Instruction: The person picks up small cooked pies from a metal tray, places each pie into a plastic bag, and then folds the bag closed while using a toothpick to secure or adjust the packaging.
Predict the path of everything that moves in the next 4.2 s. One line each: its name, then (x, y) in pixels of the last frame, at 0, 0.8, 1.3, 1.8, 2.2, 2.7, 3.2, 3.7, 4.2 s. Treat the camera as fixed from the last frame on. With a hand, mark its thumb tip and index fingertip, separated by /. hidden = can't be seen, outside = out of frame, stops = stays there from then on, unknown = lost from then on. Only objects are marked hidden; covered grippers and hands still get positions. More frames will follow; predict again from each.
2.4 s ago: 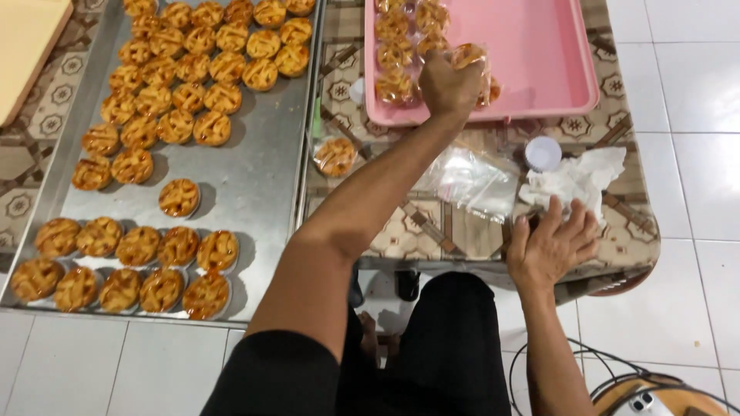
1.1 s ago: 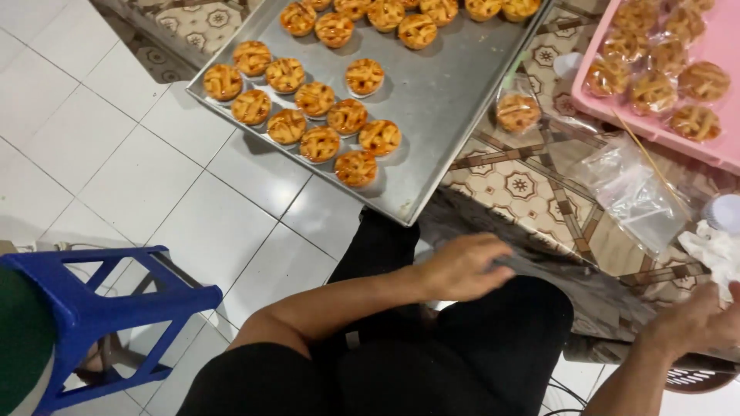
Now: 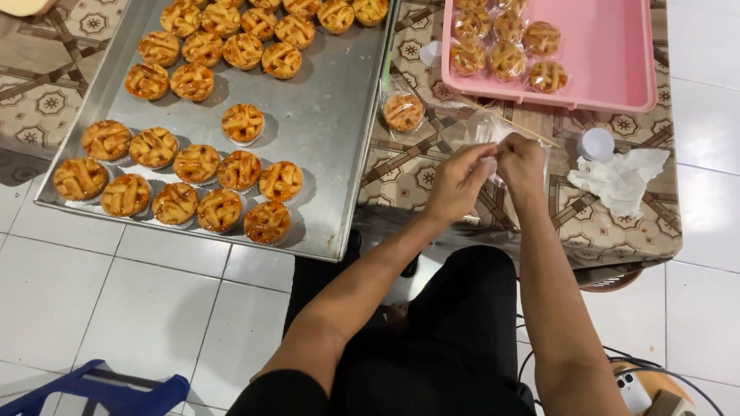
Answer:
small clear plastic bag: hidden (504, 172) (508, 173) (507, 172) (503, 168) (487, 140) (484, 140) (482, 153) (431, 161)
left hand: (492, 162)/(498, 143) (497, 169)/(491, 170) (498, 174)/(492, 174) (495, 171)/(494, 174) (493, 167)/(489, 168) (470, 115)/(464, 117) (484, 143)/(458, 108) (472, 160)/(458, 151) (443, 169)/(432, 161)
right hand: (502, 152)/(497, 158) (541, 148)/(535, 151) (551, 151)/(540, 151) (542, 144)/(534, 146) (550, 145)/(542, 147) (522, 141)/(524, 141) (513, 142)/(514, 133) (521, 148)/(516, 145) (589, 142)/(576, 130)

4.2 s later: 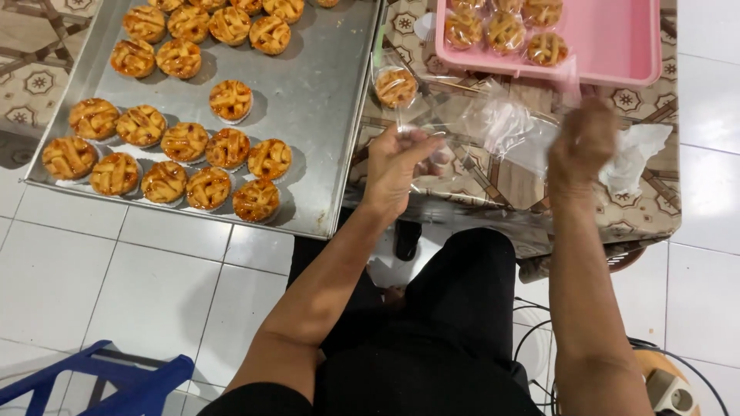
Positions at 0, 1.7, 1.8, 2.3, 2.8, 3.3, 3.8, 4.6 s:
small clear plastic bag: (423, 136) (253, 232) (280, 242) (418, 246) (437, 237) (484, 259) (514, 226) (477, 183)
left hand: (435, 143)/(425, 136) (204, 231)/(199, 224) (243, 226)/(240, 224) (408, 227)/(401, 220) (416, 219)/(430, 216) (476, 255)/(467, 244) (498, 239)/(491, 238) (465, 218)/(454, 181)
right hand: (584, 120)/(571, 108) (510, 161)/(525, 154) (498, 176)/(502, 156) (441, 236)/(430, 232) (476, 222)/(468, 218) (522, 239)/(512, 233) (604, 270)/(630, 238) (513, 216)/(518, 214)

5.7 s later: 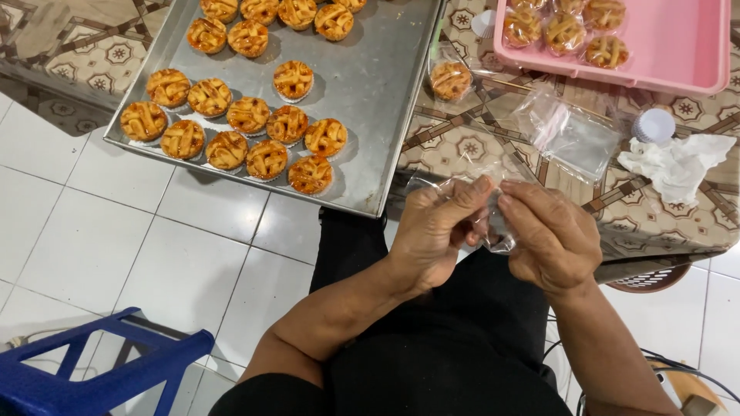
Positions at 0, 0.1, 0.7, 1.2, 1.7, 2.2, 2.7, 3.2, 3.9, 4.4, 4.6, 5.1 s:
small clear plastic bag: (483, 208) (484, 199) (467, 197) (436, 179) (417, 177) (413, 175) (407, 168) (404, 173) (329, 189) (268, 195) stops
left hand: (486, 178)/(474, 212) (475, 170)/(466, 205) (462, 170)/(461, 205) (396, 148)/(438, 131) (390, 145)/(399, 103) (380, 138)/(408, 117) (363, 134)/(398, 114) (394, 143)/(393, 126) (307, 158)/(312, 143) (217, 169)/(237, 149) (216, 171)/(234, 151) (222, 169)/(243, 148)
right hand: (512, 218)/(498, 207) (512, 220)/(502, 213) (491, 212)/(476, 192) (460, 210)/(447, 197) (428, 222)/(408, 201) (413, 221)/(401, 185) (418, 210)/(399, 168) (403, 219)/(386, 171) (342, 239)/(322, 199) (351, 126)/(359, 129) (343, 135)/(350, 126) (345, 127)/(353, 112)

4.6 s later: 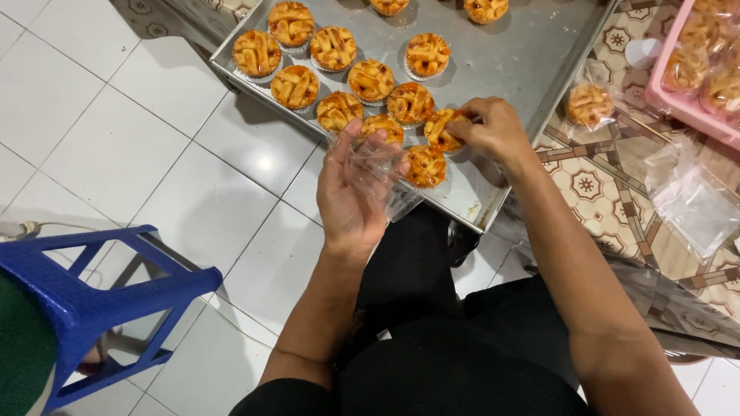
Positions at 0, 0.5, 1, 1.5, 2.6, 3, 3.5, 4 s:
small clear plastic bag: (382, 179) (383, 176) (464, 197) (535, 221) (602, 237) (620, 241) (584, 202) (585, 334)
lattice pie in white paper cup: (446, 129) (452, 126) (555, 187) (670, 252) (695, 319) (681, 305) outside (731, 341)
left hand: (337, 141)/(355, 122) (343, 140)/(364, 121) (431, 149)/(455, 141) (501, 169)/(524, 154) (568, 180)/(603, 154) (582, 186)/(629, 153) (613, 185)/(621, 154) (663, 300)/(660, 300)
right hand: (450, 129)/(455, 120) (458, 122)/(468, 107) (566, 189)/(556, 144) (653, 265)/(688, 218) (625, 309)/(660, 325) (620, 296)/(656, 307) (704, 284)/outside (659, 367)/(721, 358)

